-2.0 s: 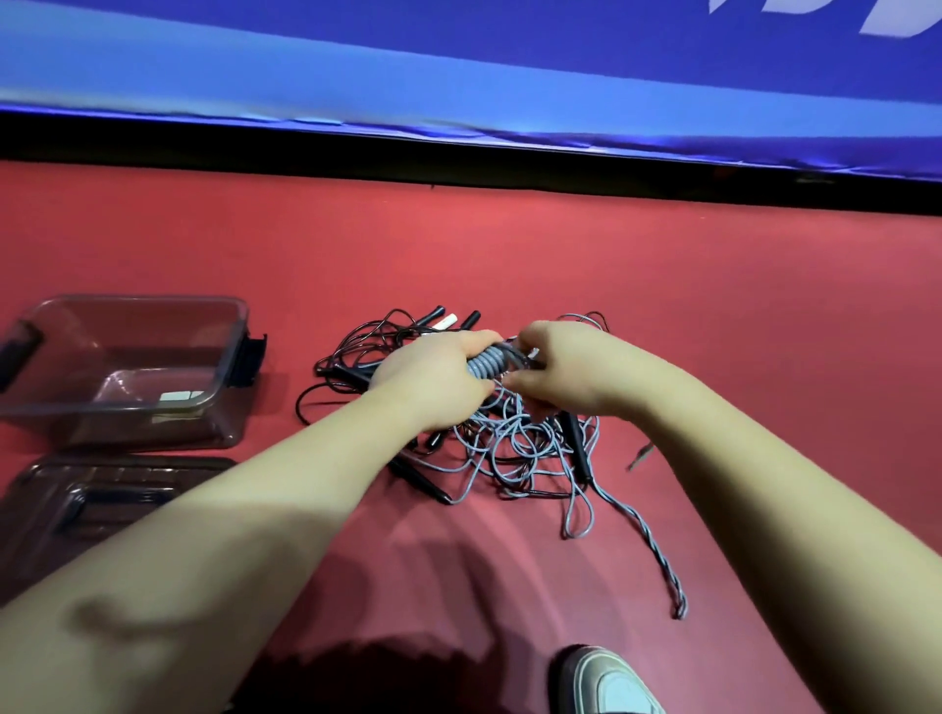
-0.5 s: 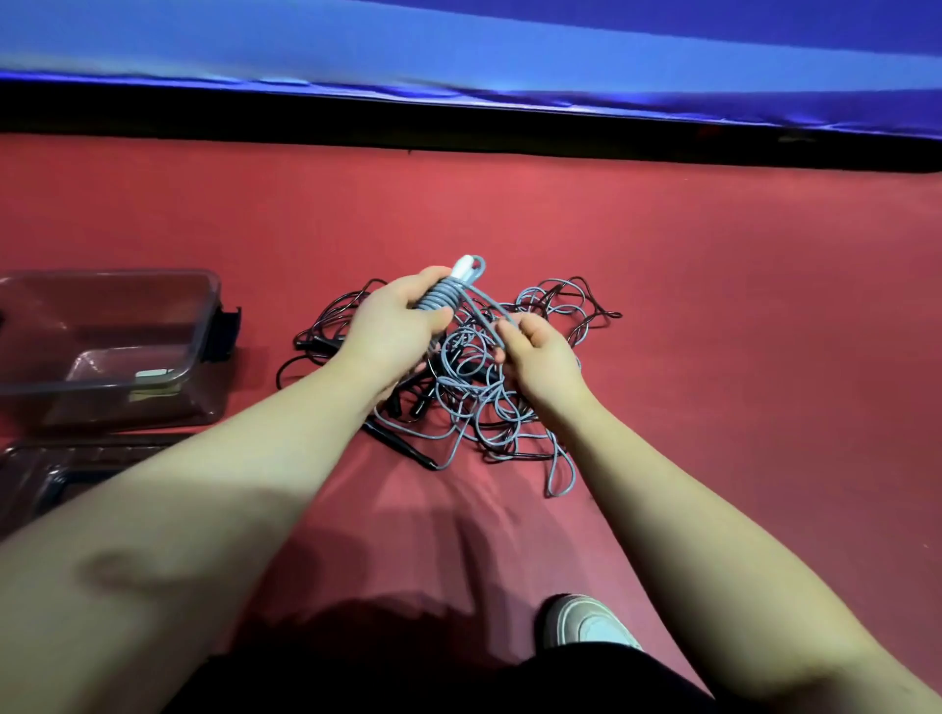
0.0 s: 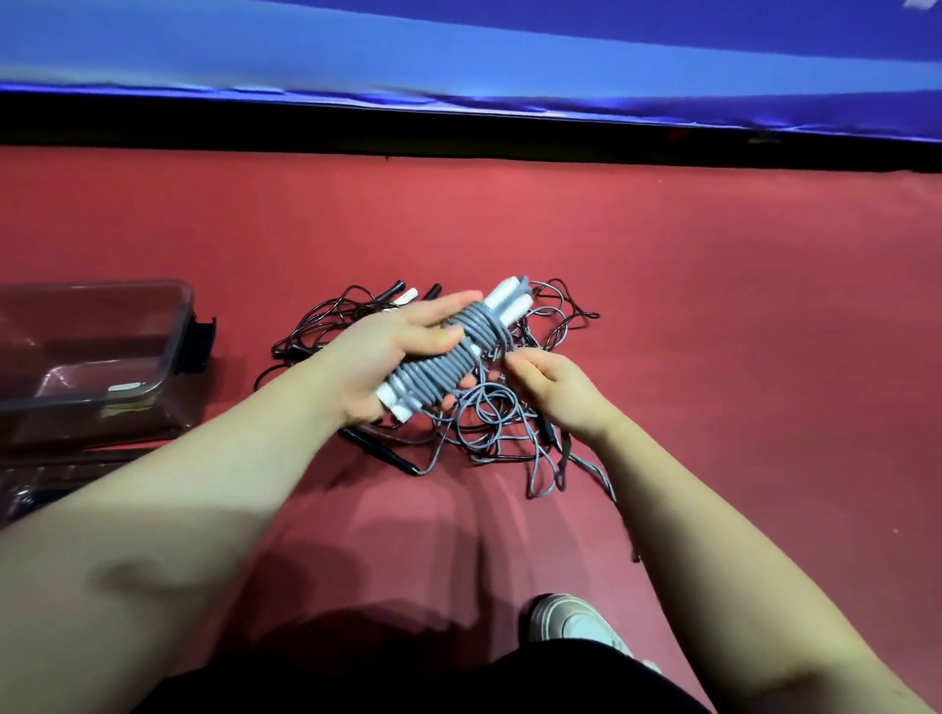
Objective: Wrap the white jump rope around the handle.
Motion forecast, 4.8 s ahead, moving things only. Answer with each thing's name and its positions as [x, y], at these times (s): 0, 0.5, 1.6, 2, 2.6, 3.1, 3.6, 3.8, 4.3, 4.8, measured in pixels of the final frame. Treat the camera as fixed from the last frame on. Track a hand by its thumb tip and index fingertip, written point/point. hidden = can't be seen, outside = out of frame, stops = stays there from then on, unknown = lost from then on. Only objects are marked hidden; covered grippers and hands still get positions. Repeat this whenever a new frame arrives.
white-handled jump rope: [449, 353] [456, 391] [445, 348] [473, 427] [419, 371] [450, 369] [449, 340] [457, 342] [480, 356] [472, 327]
right hand: [507, 352]/[500, 378] [481, 353]/[488, 350] [522, 343]/[513, 376] [504, 400]/[536, 400] [492, 357]/[470, 350] [531, 336]/[505, 294] [505, 316]/[495, 264] [533, 288]/[535, 284] [540, 318]/[542, 309] [575, 308]/[561, 306]

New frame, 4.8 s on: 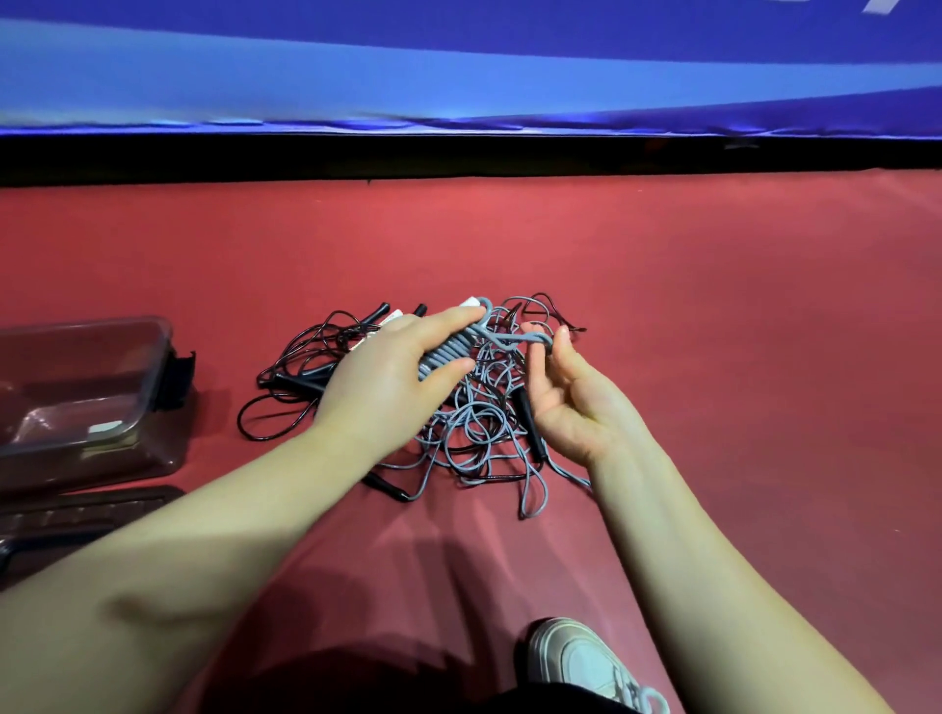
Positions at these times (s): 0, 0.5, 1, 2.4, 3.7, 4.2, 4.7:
white-handled jump rope: [446, 353] [389, 345] [407, 355] hidden [469, 398] [394, 424] [369, 415]
left hand: [466, 355]/[483, 294] [422, 346]/[430, 292] [456, 356]/[463, 298] [508, 386]/[514, 320] [474, 417]/[456, 359] [445, 429]/[420, 392] [432, 427]/[400, 396]
right hand: [550, 328]/[535, 328] [546, 336]/[506, 340] [519, 317]/[500, 311] [534, 311]/[528, 296] [493, 375]/[472, 356] [462, 404]/[471, 408] [445, 329]/[448, 335]

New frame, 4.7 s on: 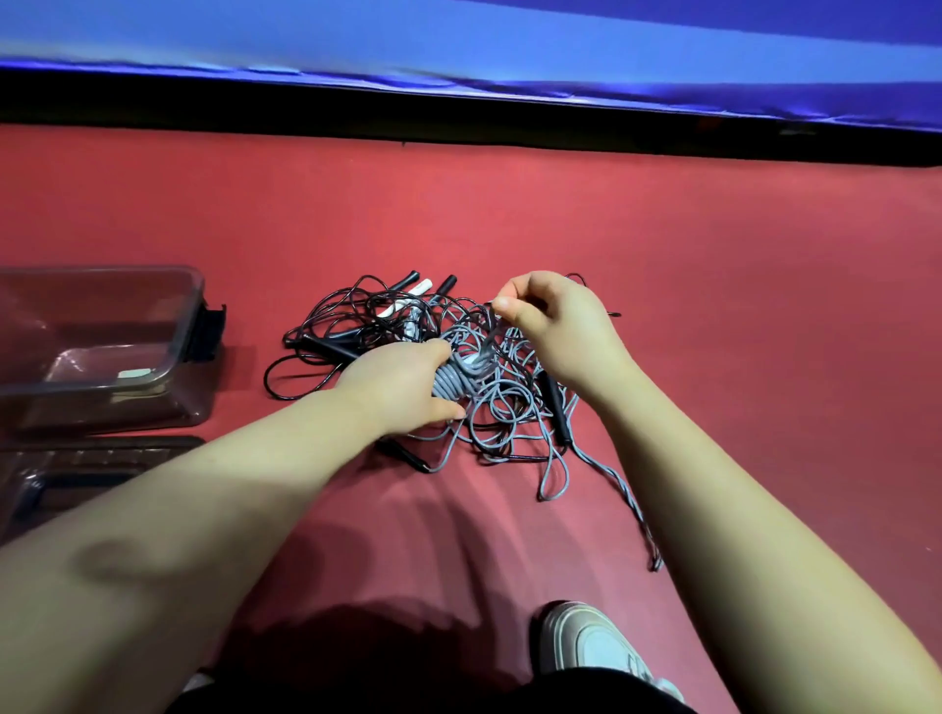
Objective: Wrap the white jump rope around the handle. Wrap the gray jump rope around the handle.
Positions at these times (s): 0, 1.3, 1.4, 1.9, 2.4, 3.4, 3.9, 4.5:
white-handled jump rope: [449, 380] [446, 426] [468, 422] [745, 502] [778, 573] [765, 591] [757, 603] [757, 603]
gray jump rope with black handles: [487, 408] [487, 408] [487, 408] [487, 408] [487, 408] [424, 364] [407, 278] [136, 117]
left hand: [468, 401]/[438, 365] [437, 399]/[435, 393] [449, 398]/[445, 389] [662, 471]/[673, 472] [659, 519]/[646, 513] [379, 365]/[373, 344] [454, 290]/[461, 273] [326, 252]/[294, 206]
right hand: [493, 300]/[496, 306] [434, 438]/[450, 401] [445, 433]/[465, 399] [658, 502]/[676, 471] [732, 578]/[754, 567] [463, 328]/[451, 336] [400, 0]/[372, 52] unknown

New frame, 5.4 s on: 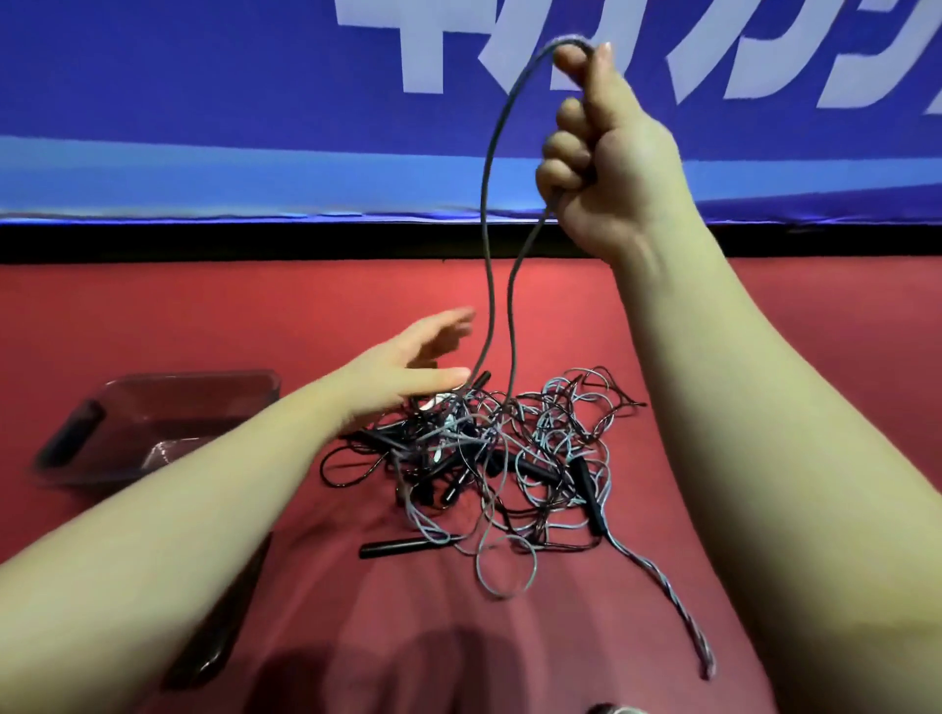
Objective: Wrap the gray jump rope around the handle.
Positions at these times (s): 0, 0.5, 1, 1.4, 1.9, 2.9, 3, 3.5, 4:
gray jump rope with black handles: [486, 375] [447, 313] [428, 361] [388, 334] [379, 379] [477, 364] [486, 374] [442, 410] [447, 412]
left hand: [476, 378]/[481, 317] [464, 297]/[467, 324] [412, 204]/[423, 229] [243, 183]/[258, 195] [304, 330]/[326, 367] [379, 378]/[378, 404] [387, 347]/[381, 358] [418, 436]/[393, 355] [363, 535]/[359, 569]
right hand: [589, 59]/[551, 68] [796, 91]/[732, 86] [418, 345]/[415, 342] [466, 411]/[480, 456] [470, 332]/[469, 358] [569, 249]/[554, 254] [564, 269]/[545, 283] [446, 237]/[433, 270] [531, 213]/[524, 246]

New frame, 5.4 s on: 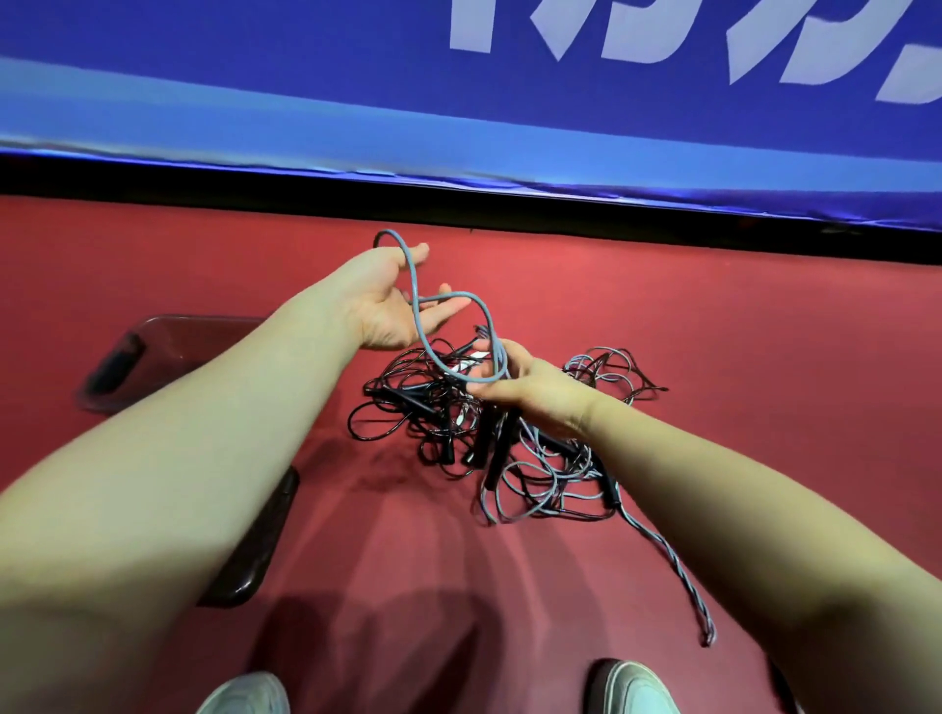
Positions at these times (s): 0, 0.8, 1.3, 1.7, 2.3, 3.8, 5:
gray jump rope with black handles: [489, 380] [473, 366] [494, 369] [523, 322] [437, 322] [494, 281] [439, 348]
left hand: [440, 251]/[443, 290] [450, 416]/[456, 399] [426, 381]/[425, 372] [482, 275]/[462, 268] [345, 306]/[337, 315] [417, 231]/[406, 274] [386, 240]/[384, 251]
right hand: [473, 395]/[467, 359] [522, 306]/[495, 320] [547, 430]/[546, 426] [444, 386]/[426, 362] [606, 360]/[605, 395] [615, 392]/[636, 378] [495, 358]/[496, 371]

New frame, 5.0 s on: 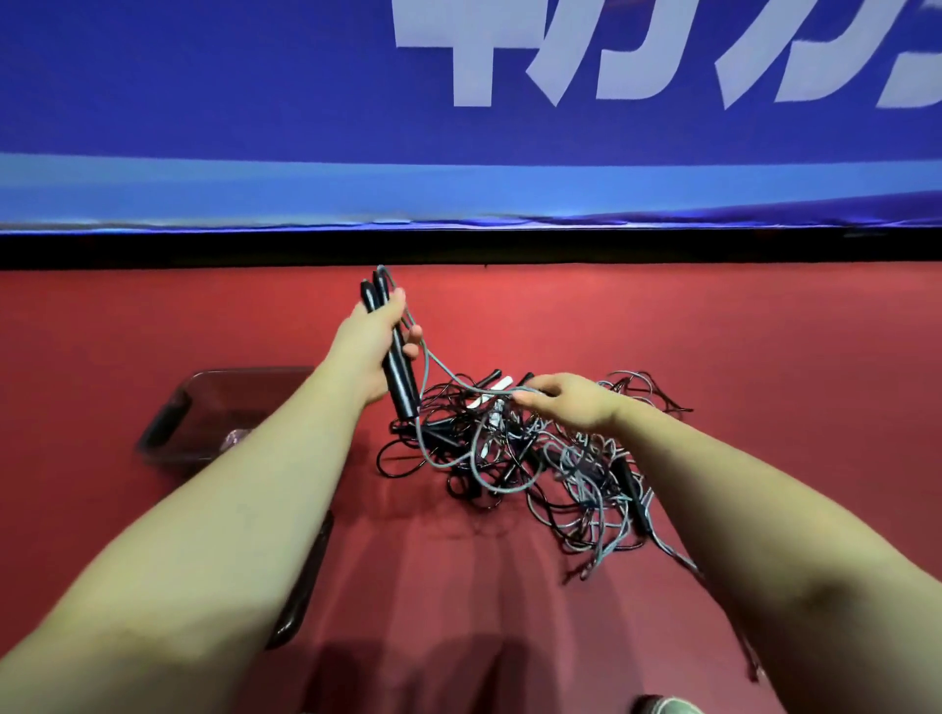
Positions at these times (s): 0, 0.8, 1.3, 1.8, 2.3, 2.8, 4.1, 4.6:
gray jump rope with black handles: [456, 387] [491, 443] [497, 412] [495, 402] [452, 353] [432, 343] [460, 418] [462, 411]
left hand: [402, 292]/[401, 303] [497, 397]/[486, 392] [470, 416]/[462, 408] [466, 341]/[465, 331] [395, 298]/[393, 287] [383, 286]/[380, 284] unknown
right hand: [510, 393]/[512, 405] [529, 365]/[518, 358] [484, 348]/[488, 373] [466, 299]/[450, 329] [457, 341]/[455, 363] [448, 321]/[451, 365] [460, 345]/[474, 366] [463, 343]/[478, 360]

